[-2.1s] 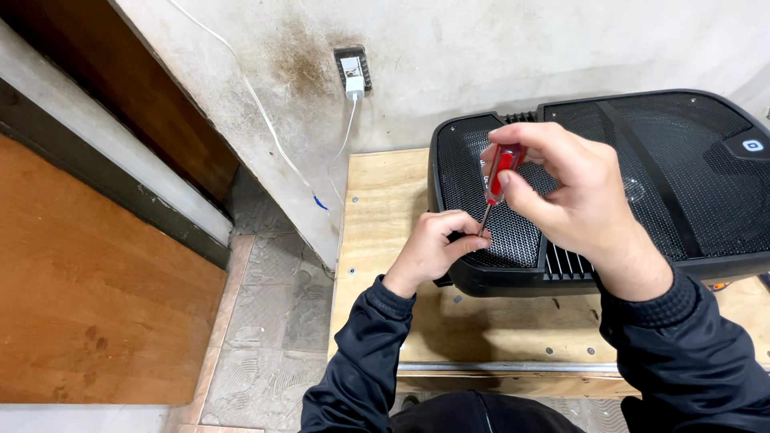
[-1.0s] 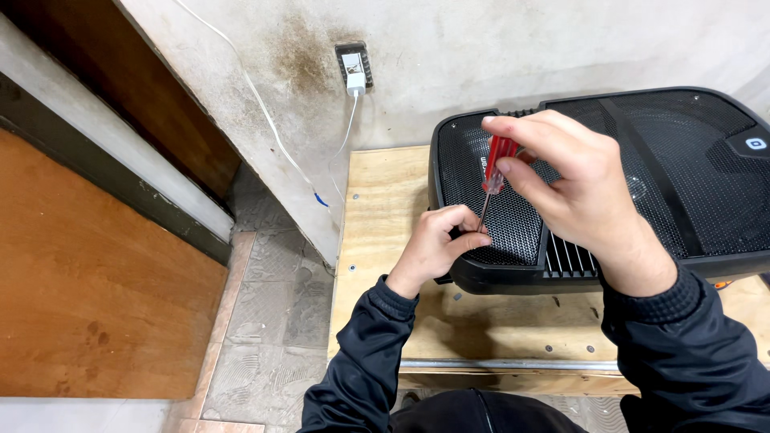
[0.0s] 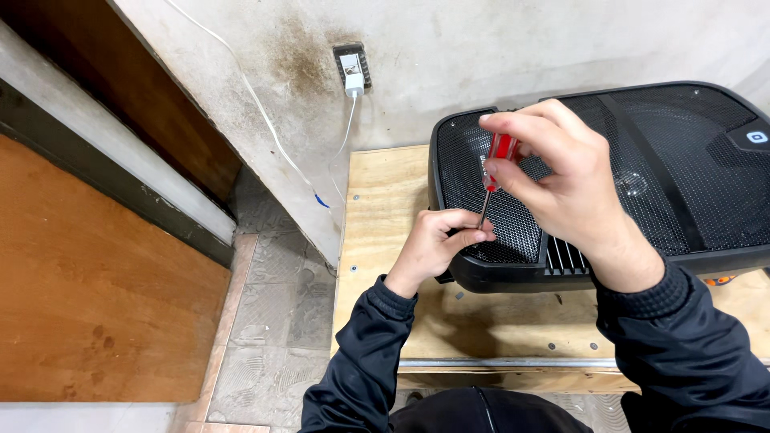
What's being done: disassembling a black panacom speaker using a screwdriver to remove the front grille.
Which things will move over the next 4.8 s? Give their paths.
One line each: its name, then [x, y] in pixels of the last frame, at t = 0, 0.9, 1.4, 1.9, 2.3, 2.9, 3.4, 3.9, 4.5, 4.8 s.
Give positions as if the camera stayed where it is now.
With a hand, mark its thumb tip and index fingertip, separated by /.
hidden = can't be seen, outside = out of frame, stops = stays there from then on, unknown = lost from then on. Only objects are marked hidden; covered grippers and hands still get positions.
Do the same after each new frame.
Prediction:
left hand: [487, 232]/[492, 227] [491, 237]/[490, 231] [493, 239]/[483, 232] [489, 237]/[499, 237] [490, 239]/[494, 238] [493, 243]/[479, 243] [495, 242]/[473, 240] [483, 231]/[498, 233] [487, 233]/[489, 233] [488, 236]/[486, 233]
right hand: [488, 156]/[487, 124] [501, 150]/[513, 120] [513, 152]/[508, 125] [509, 182]/[518, 143] [509, 169]/[535, 136] [516, 173]/[503, 146] [495, 168]/[494, 146] [512, 159]/[488, 135] [484, 158]/[494, 116] [496, 168]/[503, 126]

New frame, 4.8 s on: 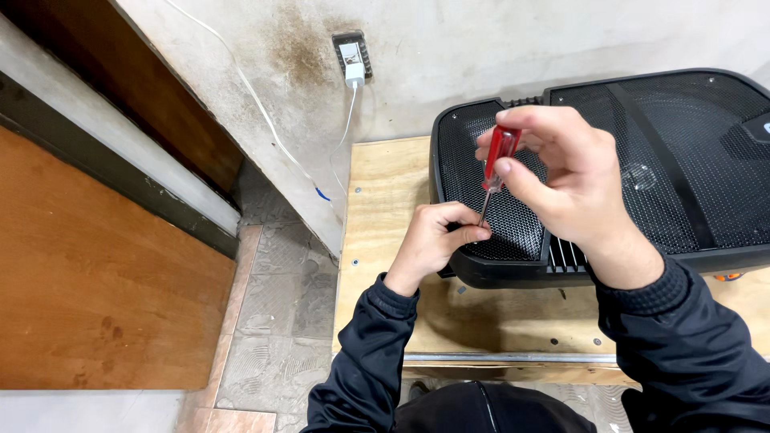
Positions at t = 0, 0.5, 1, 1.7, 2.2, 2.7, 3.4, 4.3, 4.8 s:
right hand: [498, 164]/[505, 120] [490, 161]/[502, 113] [493, 160]/[502, 99] [491, 154]/[491, 118] [481, 159]/[497, 131] [488, 157]/[499, 120] [502, 154]/[508, 114] [495, 153]/[493, 112] [481, 162]/[495, 116]

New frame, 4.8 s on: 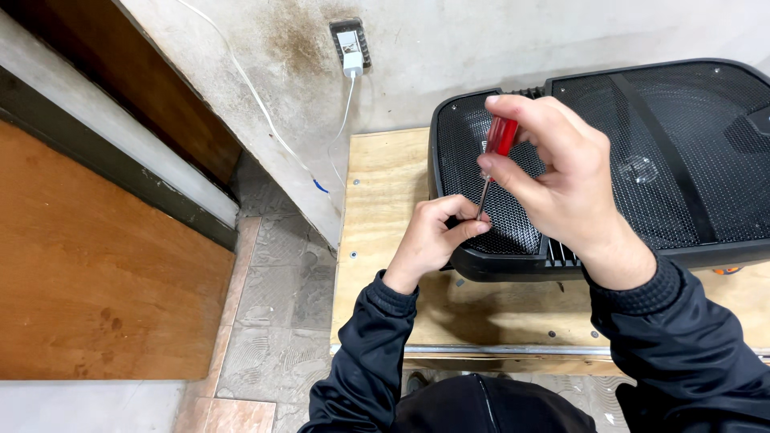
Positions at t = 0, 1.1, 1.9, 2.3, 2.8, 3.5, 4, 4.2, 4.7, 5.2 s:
right hand: [479, 153]/[494, 105] [485, 156]/[488, 98] [469, 163]/[491, 95] [480, 159]/[492, 109] [478, 160]/[502, 111] [489, 150]/[494, 104] [486, 147]/[500, 110] [479, 150]/[500, 112] [495, 146]/[487, 106] [481, 150]/[489, 114]

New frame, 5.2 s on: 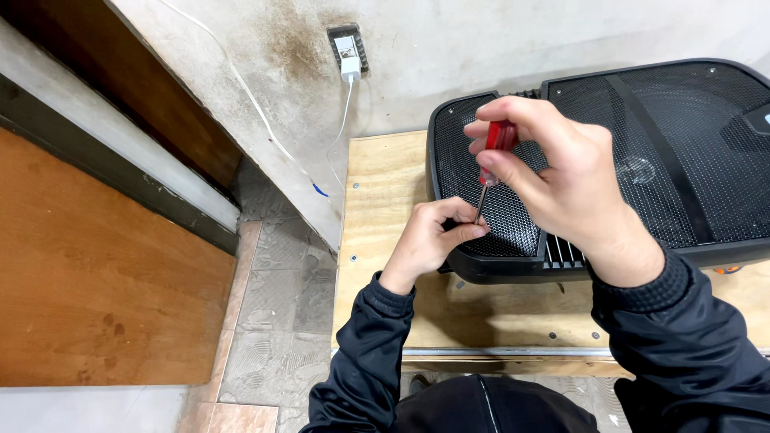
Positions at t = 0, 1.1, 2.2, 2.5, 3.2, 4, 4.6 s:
right hand: [479, 151]/[486, 115] [476, 160]/[488, 86] [479, 142]/[488, 97] [487, 146]/[495, 95] [477, 149]/[497, 106] [497, 150]/[488, 103] [516, 152]/[495, 112]

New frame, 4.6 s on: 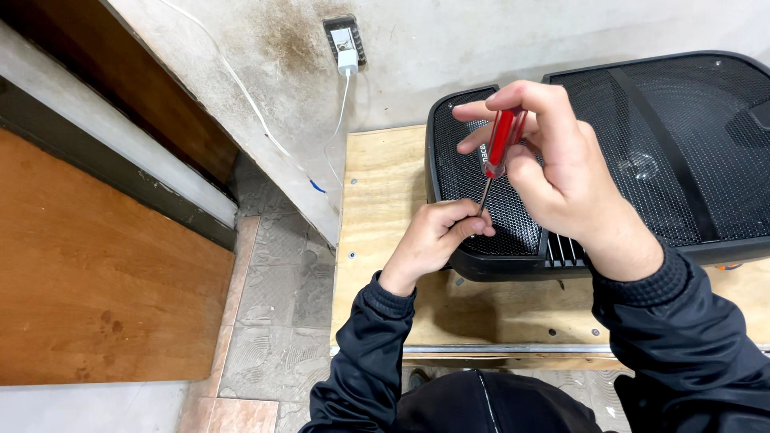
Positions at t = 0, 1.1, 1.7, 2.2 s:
right hand: [518, 149]/[497, 108] [492, 144]/[481, 105] [482, 152]/[492, 115] [490, 137]/[497, 99]

